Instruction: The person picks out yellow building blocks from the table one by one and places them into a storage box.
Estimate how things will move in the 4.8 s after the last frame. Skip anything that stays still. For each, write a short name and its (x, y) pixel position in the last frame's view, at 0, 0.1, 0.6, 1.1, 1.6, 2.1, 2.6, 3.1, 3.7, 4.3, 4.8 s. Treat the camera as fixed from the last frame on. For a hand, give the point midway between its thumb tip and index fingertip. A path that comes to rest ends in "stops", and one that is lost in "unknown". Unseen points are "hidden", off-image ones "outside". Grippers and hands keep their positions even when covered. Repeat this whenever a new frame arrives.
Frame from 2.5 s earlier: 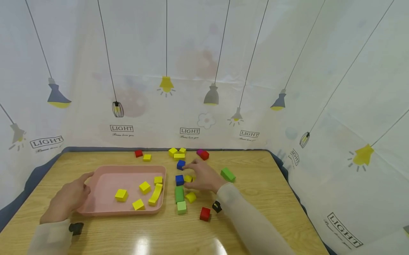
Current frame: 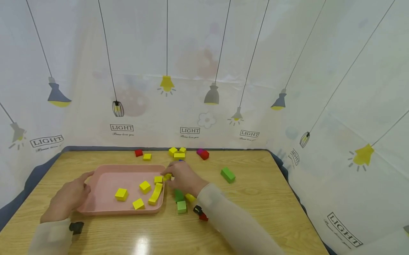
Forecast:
small yellow cube block: (167, 177) (164, 178) (148, 184) (137, 190) (135, 196) stops
right hand: (166, 176) (163, 178) (147, 186) (137, 191) (135, 192) (138, 190) (153, 188) (173, 182) (190, 176) (192, 179) (193, 179)

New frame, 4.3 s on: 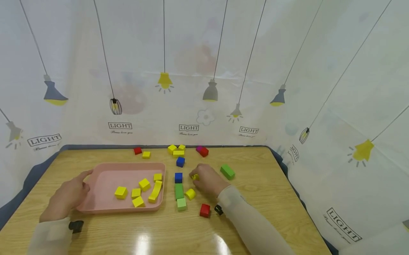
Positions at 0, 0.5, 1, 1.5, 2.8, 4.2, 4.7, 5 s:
yellow cylinder block: (196, 177) (195, 177) (195, 176) (192, 172) (163, 167) (138, 175) stops
right hand: (192, 177) (192, 177) (192, 175) (189, 172) (161, 167) (136, 174) (147, 171) (156, 170)

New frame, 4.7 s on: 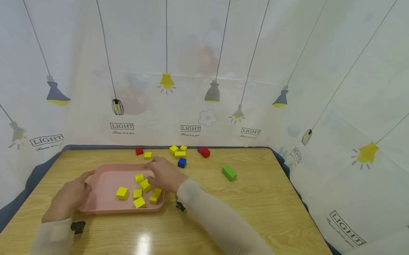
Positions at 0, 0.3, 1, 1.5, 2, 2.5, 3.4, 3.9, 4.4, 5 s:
yellow half-round block: (191, 195) (191, 195) (191, 195) (191, 195) (191, 193) (192, 195) (193, 193) (194, 192) (190, 186) (172, 182)
right hand: (149, 172) (157, 170) (177, 174) (188, 183) (191, 190) (192, 192) (191, 193) (192, 192) (189, 186) (171, 182)

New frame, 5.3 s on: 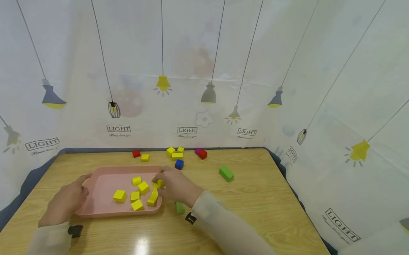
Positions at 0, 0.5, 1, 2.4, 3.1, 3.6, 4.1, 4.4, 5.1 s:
yellow half-round block: (158, 184) (136, 190) (119, 200) (120, 207) stops
right hand: (159, 185) (137, 191) (122, 200) (128, 195) (159, 162) (169, 155) (174, 157) stops

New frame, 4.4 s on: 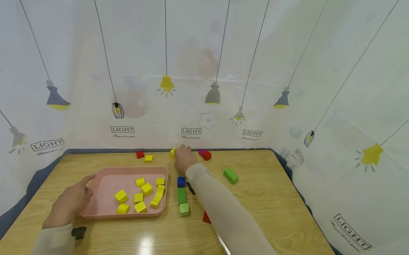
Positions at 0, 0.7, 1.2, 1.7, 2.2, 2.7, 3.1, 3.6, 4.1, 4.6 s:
long yellow rectangular block: hidden hidden (179, 159) (175, 158) (159, 161) (149, 171) (149, 174) stops
right hand: (178, 158) (180, 159) (181, 158) (175, 157) (161, 161) (151, 172) (149, 173) (156, 165) (167, 155) (173, 154)

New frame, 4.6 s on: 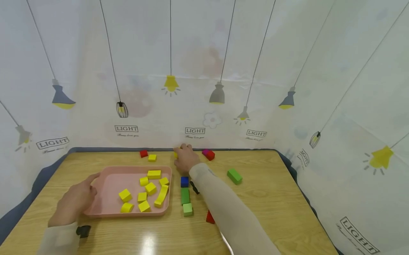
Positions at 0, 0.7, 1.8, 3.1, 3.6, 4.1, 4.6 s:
yellow cube block: (176, 154) (178, 157) (177, 157) (140, 175) (133, 182) (133, 191) (133, 191)
right hand: (177, 154) (180, 157) (178, 157) (143, 176) (136, 182) (136, 179) (151, 168)

